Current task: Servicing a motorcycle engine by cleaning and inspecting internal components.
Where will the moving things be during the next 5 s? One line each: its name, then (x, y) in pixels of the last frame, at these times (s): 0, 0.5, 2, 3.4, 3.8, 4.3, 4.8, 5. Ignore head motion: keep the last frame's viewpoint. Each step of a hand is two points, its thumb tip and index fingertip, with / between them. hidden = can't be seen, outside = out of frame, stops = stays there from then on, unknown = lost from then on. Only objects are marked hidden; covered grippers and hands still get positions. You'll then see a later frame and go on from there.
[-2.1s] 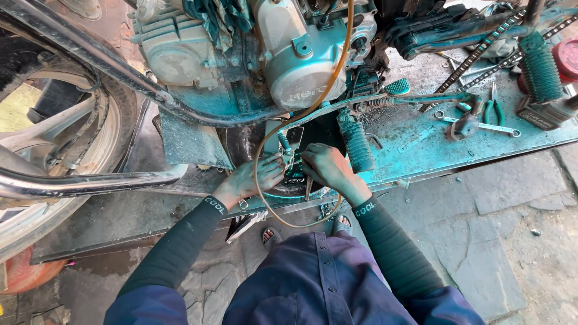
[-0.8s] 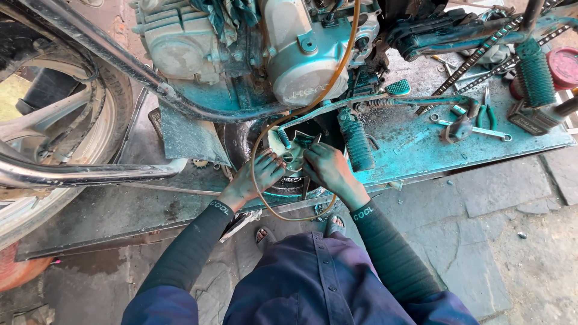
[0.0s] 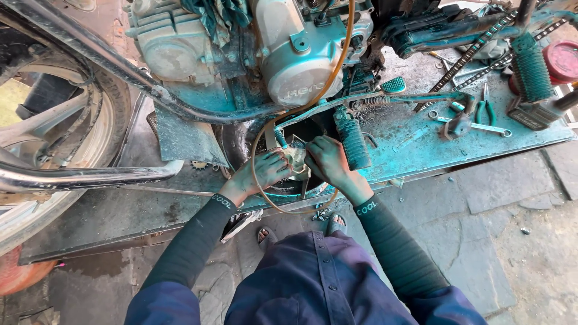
silver metal sprocket cover: (288, 155) (288, 157) (287, 152) (299, 137) (293, 135) (282, 146) (284, 145) (284, 139)
orange fuel hose: (254, 158) (250, 154) (252, 157) (258, 158) (254, 157) (257, 153) (259, 145) (258, 142)
left hand: (279, 171)/(291, 166) (276, 175)/(291, 169) (281, 174)/(287, 171) (281, 136)/(289, 138) (269, 135)/(284, 134) (255, 142)/(262, 143) (251, 146)/(253, 146) (249, 147)/(257, 149)
right hand: (305, 159)/(308, 152) (301, 151)/(305, 139) (304, 156)/(308, 147) (299, 161)/(305, 157) (308, 158)/(314, 153) (317, 151)/(320, 143) (328, 147)/(333, 139) (333, 148)/(337, 140)

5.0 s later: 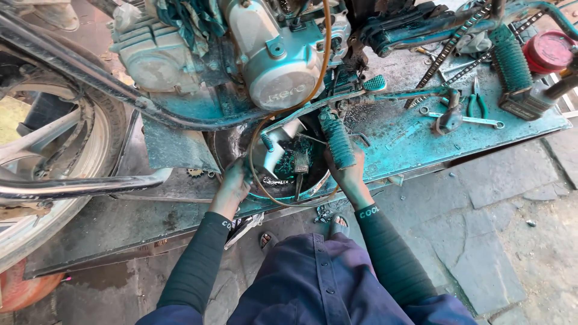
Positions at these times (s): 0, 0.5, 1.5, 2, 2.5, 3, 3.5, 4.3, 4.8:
orange fuel hose: (250, 152) (246, 152) (241, 154) (247, 151) (248, 152) (244, 154) (244, 152) (244, 151) (235, 158)
left hand: (244, 157)/(253, 158) (253, 164)/(264, 164) (259, 169)/(266, 169) (257, 160)/(267, 163) (258, 158)/(273, 166) (253, 150)/(264, 155) stops
right hand: (325, 153)/(328, 145) (317, 146)/(320, 139) (310, 146)/(311, 141) (314, 144)/(317, 136) (290, 154)/(293, 147) (294, 157)/(297, 149) (295, 159)/(298, 148) (289, 166)/(293, 159) (285, 173)/(286, 164)

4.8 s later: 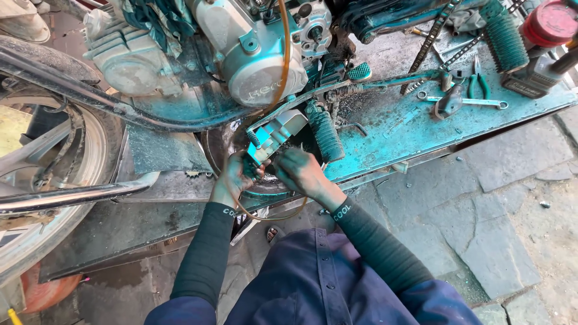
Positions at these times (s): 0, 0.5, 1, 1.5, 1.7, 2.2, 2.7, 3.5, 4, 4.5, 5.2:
silver metal sprocket cover: (275, 137) (277, 137) (273, 135) (272, 138) (271, 137) (268, 147) (261, 151) (230, 207) (132, 267) (124, 249) (135, 250)
orange fuel hose: (227, 158) (239, 151) (232, 159) (236, 153) (236, 154) (245, 155) (258, 161) (271, 159) (277, 153) (300, 165) (308, 162)
left hand: (247, 148)/(262, 152) (244, 149)/(252, 151) (241, 148)/(247, 152) (249, 159)/(258, 159) (248, 158)/(258, 159) (246, 153)/(243, 146) (236, 162)/(236, 158) (199, 228)/(196, 218) (119, 294)/(116, 288) (117, 272)/(112, 270) (208, 204)/(207, 201)
right hand: (278, 170)/(278, 160) (292, 154)/(295, 145) (283, 164)/(285, 157) (281, 161)/(284, 152) (283, 159)/(285, 150) (298, 151)/(302, 141) (313, 146)/(316, 143) (312, 142)/(317, 142) (315, 143)/(320, 144) (328, 147)/(332, 149) (329, 145)/(334, 148)

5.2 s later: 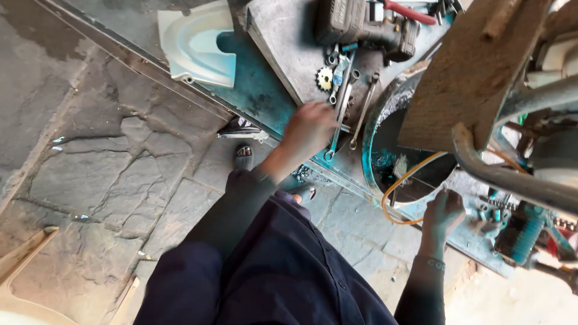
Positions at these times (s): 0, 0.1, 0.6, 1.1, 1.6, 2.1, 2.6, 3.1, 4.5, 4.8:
orange fuel hose: (404, 177) (402, 173) (388, 169) (394, 155) (499, 176) (388, 152) (404, 145) (387, 151) (377, 153) (372, 154)
long silver ring spanner: (342, 116) (342, 116) (347, 103) (339, 102) (319, 113) stops
small metal part: hidden hidden hidden hidden hidden hidden (385, 165) (384, 173) stops
left hand: (328, 122)/(330, 118) (346, 122)/(342, 121) (328, 131)/(330, 119) (317, 131)/(319, 124) (330, 124)/(329, 124) (359, 162)/(358, 151) (387, 169)/(388, 167) (385, 170)/(385, 170) (382, 173)/(385, 170) (383, 170)/(380, 166)
right hand: (444, 191)/(438, 193) (443, 190)/(437, 193) (444, 193)/(435, 194) (441, 194)/(462, 192) (438, 194)/(438, 194) (430, 190)/(429, 190) (425, 187)/(427, 183) (416, 186)/(418, 181) (405, 189)/(406, 188) (405, 188)/(405, 188)

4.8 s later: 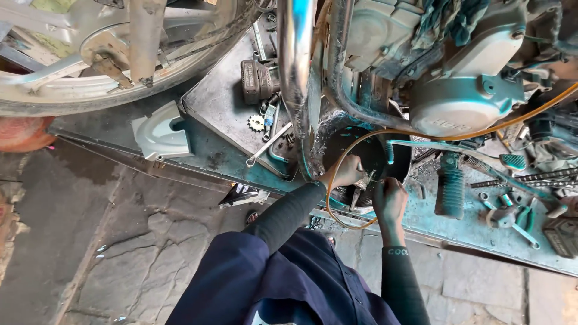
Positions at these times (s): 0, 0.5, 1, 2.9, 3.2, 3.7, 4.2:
orange fuel hose: (340, 161) (339, 154) (337, 146) (414, 161) (422, 162) (420, 159) (411, 159)
left hand: (363, 173)/(359, 170) (292, 161)/(298, 159) (236, 123)/(233, 121) outside outside (462, 31)/(470, 32) outside
right hand: (380, 180)/(382, 181) (384, 178)/(386, 179) (386, 181)/(386, 183) outside outside outside outside

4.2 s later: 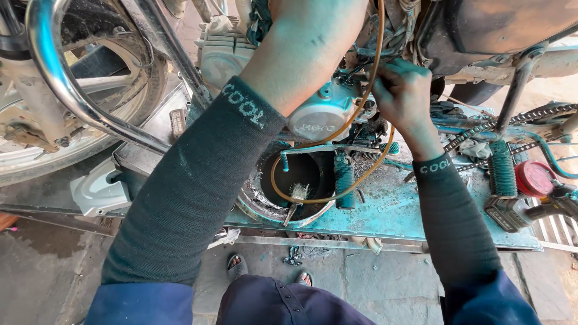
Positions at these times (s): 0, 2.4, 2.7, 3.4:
orange fuel hose: (273, 177) (269, 190) stops
right hand: (373, 77)/(373, 69) (369, 67)/(377, 65) (371, 66)/(378, 63) (370, 75)/(379, 71)

